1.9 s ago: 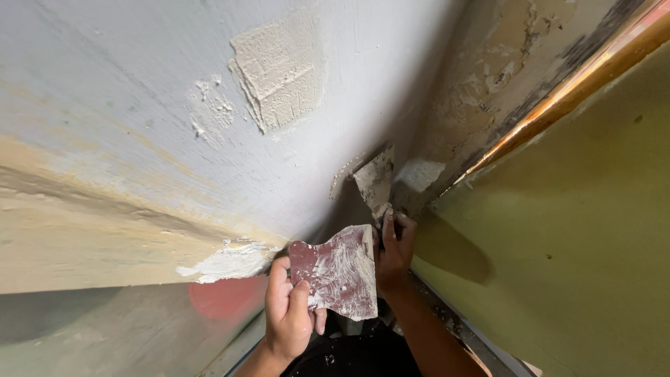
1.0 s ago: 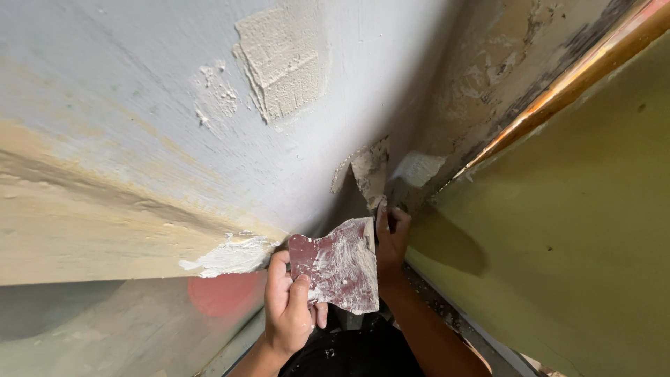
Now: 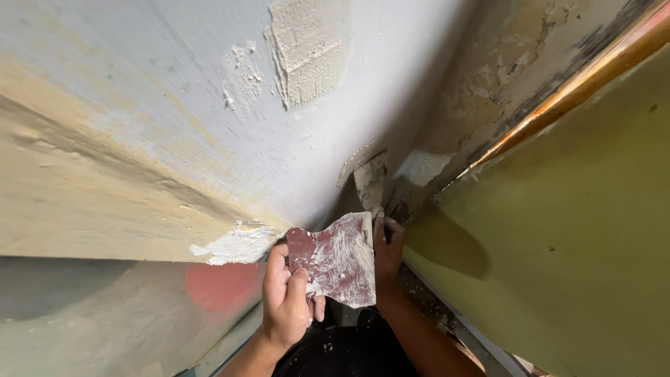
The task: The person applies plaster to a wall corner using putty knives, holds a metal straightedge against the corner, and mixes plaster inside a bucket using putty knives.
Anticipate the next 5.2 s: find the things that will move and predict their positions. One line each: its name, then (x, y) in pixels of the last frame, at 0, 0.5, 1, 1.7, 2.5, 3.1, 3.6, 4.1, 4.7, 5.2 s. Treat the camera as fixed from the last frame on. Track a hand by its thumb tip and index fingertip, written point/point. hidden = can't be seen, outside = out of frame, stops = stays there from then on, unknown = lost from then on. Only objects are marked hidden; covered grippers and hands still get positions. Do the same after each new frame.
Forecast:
maroon plastic scraper: (335, 260) (333, 259) (358, 253) (361, 237) (351, 251) (341, 252) (341, 252) (340, 251) stops
metal putty knife with black handle: (372, 188) (384, 208) (400, 245) (456, 288) (404, 248) (384, 177) (381, 177) (380, 179) (375, 178) (374, 180)
left hand: (304, 268)/(307, 250) (301, 268)/(306, 250) (327, 257)/(335, 240) (330, 253)/(333, 236) (331, 264)/(334, 247) (311, 262)/(315, 246) (310, 262)/(315, 245) (308, 261)/(312, 244) stops
right hand: (380, 222)/(377, 216) (382, 248)/(394, 225) (419, 278)/(425, 263) (489, 332)/(467, 313) (438, 290)/(426, 267) (388, 215)/(397, 202) (385, 217)/(396, 201) (384, 220)/(389, 205) (376, 221)/(382, 206) (375, 218)/(381, 208)

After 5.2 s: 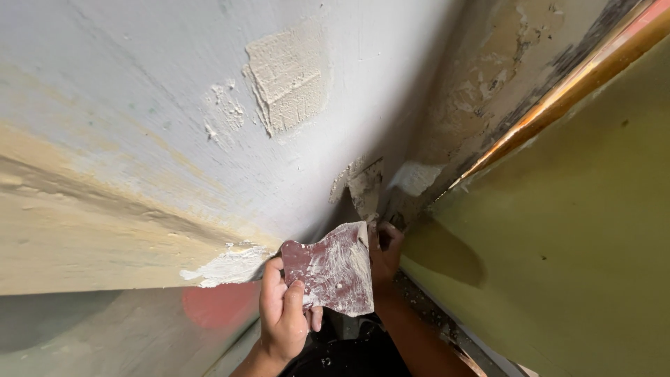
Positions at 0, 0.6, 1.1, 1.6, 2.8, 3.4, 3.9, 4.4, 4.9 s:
maroon plastic scraper: (331, 270) (336, 269) (351, 264) (352, 254) (349, 265) (343, 266) (337, 274) (336, 270) (332, 270)
metal putty knife with black handle: (367, 195) (404, 225) (398, 254) (460, 262) (389, 278) (389, 235) (363, 192) (370, 191) (362, 189)
left hand: (299, 280)/(303, 262) (303, 279)/(307, 261) (315, 272)/(324, 254) (319, 269)/(325, 252) (339, 288)/(345, 266) (323, 285)/(324, 267) (308, 291)/(312, 273) (306, 287)/(307, 267) (302, 287)/(305, 270)
right hand: (370, 233)/(376, 222) (393, 262)/(407, 240) (418, 277)/(422, 267) (462, 300)/(464, 282) (423, 320)/(404, 301) (416, 278)/(410, 254) (372, 230)/(382, 219) (375, 227)/(389, 218) (368, 227)/(377, 218)

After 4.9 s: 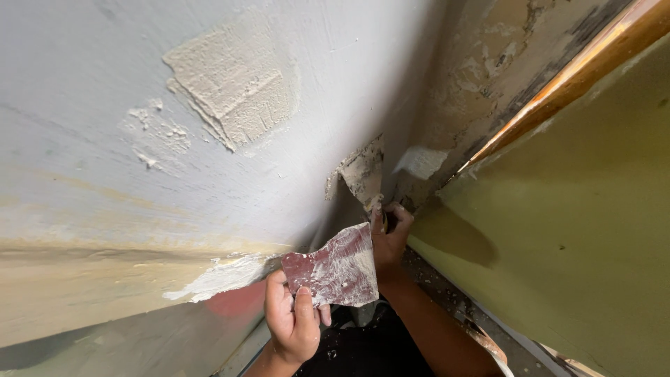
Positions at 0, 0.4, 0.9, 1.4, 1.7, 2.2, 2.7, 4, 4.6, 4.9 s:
maroon plastic scraper: (335, 269) (334, 268) (333, 270) (332, 273) (324, 271) (326, 274) (336, 272) (367, 256) (370, 253) (369, 245)
metal putty knife with black handle: (365, 180) (364, 180) (362, 184) (363, 186) (368, 185) (365, 182) (408, 223) (433, 285) (463, 291) (428, 289)
left hand: (305, 288)/(307, 271) (305, 287)/(306, 270) (304, 289)/(304, 272) (302, 293)/(303, 274) (295, 291)/(296, 273) (296, 292)/(297, 275) (305, 288)/(308, 269) (333, 265)/(341, 249) (332, 268)/(339, 253) (346, 279)/(344, 258)
right hand: (373, 220)/(383, 209) (374, 219)/(385, 210) (370, 218)/(383, 210) (369, 222)/(383, 212) (371, 225)/(381, 216) (368, 219)/(381, 211) (391, 262)/(400, 239) (473, 325)/(460, 306) (503, 322)/(487, 313) (476, 333)/(464, 314)

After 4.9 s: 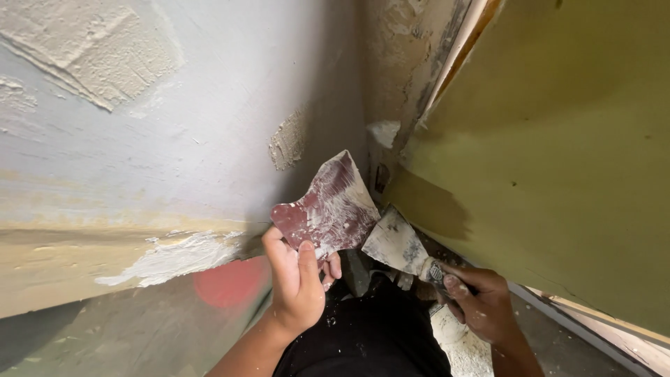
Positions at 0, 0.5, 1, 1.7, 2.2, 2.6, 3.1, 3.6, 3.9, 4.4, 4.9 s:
maroon plastic scraper: (329, 209) (322, 236) (308, 244) (301, 245) (298, 240) (296, 239) (290, 240) (291, 237) (289, 238) (305, 232) (309, 224)
metal putty knife with black handle: (401, 247) (366, 234) (363, 167) (328, 156) (329, 151) (327, 150) (330, 154) (331, 153) (319, 165) (346, 207) (429, 201)
left hand: (309, 246)/(305, 226) (321, 264)/(320, 245) (284, 268)/(282, 247) (276, 272)/(272, 251) (274, 266)/(271, 247) (272, 264)/(268, 245) (267, 264)/(265, 247) (264, 264)/(259, 244) (261, 264)/(255, 242) (274, 245)/(279, 225) (274, 244)/(277, 222)
right hand: (450, 281)/(438, 265) (404, 266)/(392, 250) (366, 208)/(378, 193) (341, 185)/(353, 176) (340, 185)/(344, 172) (340, 184)/(346, 173) (341, 192)/(340, 175) (336, 192)/(339, 178) (333, 203)/(332, 191) (378, 220)/(374, 213) (431, 239)/(434, 224)

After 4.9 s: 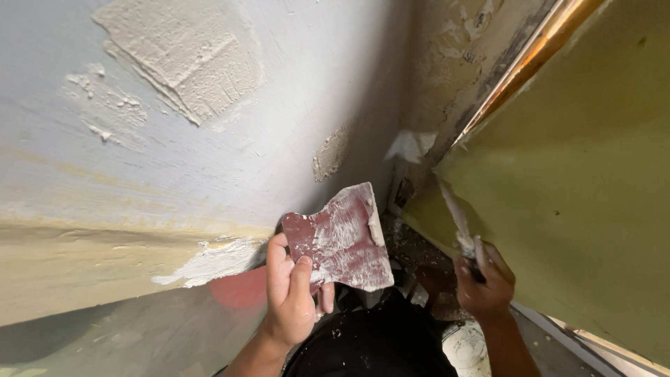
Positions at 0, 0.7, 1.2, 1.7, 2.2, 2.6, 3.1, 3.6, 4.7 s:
maroon plastic scraper: (340, 239) (347, 265) (340, 263) (333, 261) (334, 262) (331, 261) (331, 262) (332, 261) (347, 242)
metal putty knife with black handle: (459, 222) (386, 246) (369, 165) (372, 178) (358, 167) (362, 169) (350, 168) (351, 168) (385, 212)
left hand: (305, 257)/(309, 235) (340, 287)/(339, 272) (311, 283)/(315, 267) (305, 282)/(308, 266) (305, 282)/(308, 267) (303, 283)/(306, 268) (300, 283)/(304, 271) (302, 283)/(304, 267) (314, 260)/(319, 239)
right hand: (458, 261)/(463, 246) (431, 283)/(407, 265) (377, 212)/(388, 195) (372, 216)/(383, 200) (368, 205)/(377, 194) (373, 209)/(380, 196) (367, 207)/(373, 195) (366, 200)/(373, 189) (410, 233)/(415, 218)

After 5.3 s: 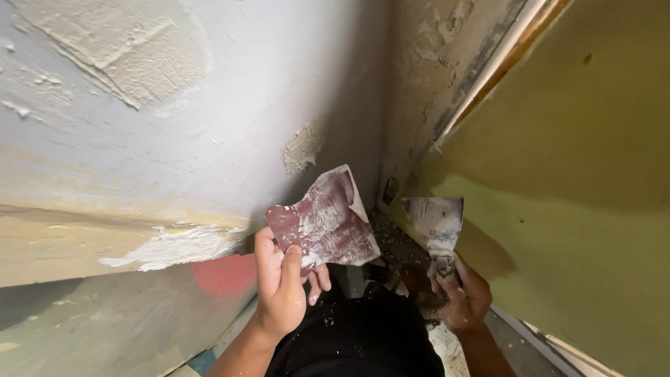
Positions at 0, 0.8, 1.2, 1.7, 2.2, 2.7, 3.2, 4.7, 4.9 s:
maroon plastic scraper: (326, 223) (310, 308) outside outside outside outside outside outside (449, 373)
metal putty knife with black handle: (437, 226) (355, 332) outside outside outside outside outside outside outside
left hand: (295, 245)/(298, 229) (284, 333)/(284, 322) outside/(298, 374) outside outside outside outside outside/(445, 372) outside/(449, 363)
right hand: (448, 274)/(454, 249) outside/(364, 360) outside outside outside outside outside outside outside

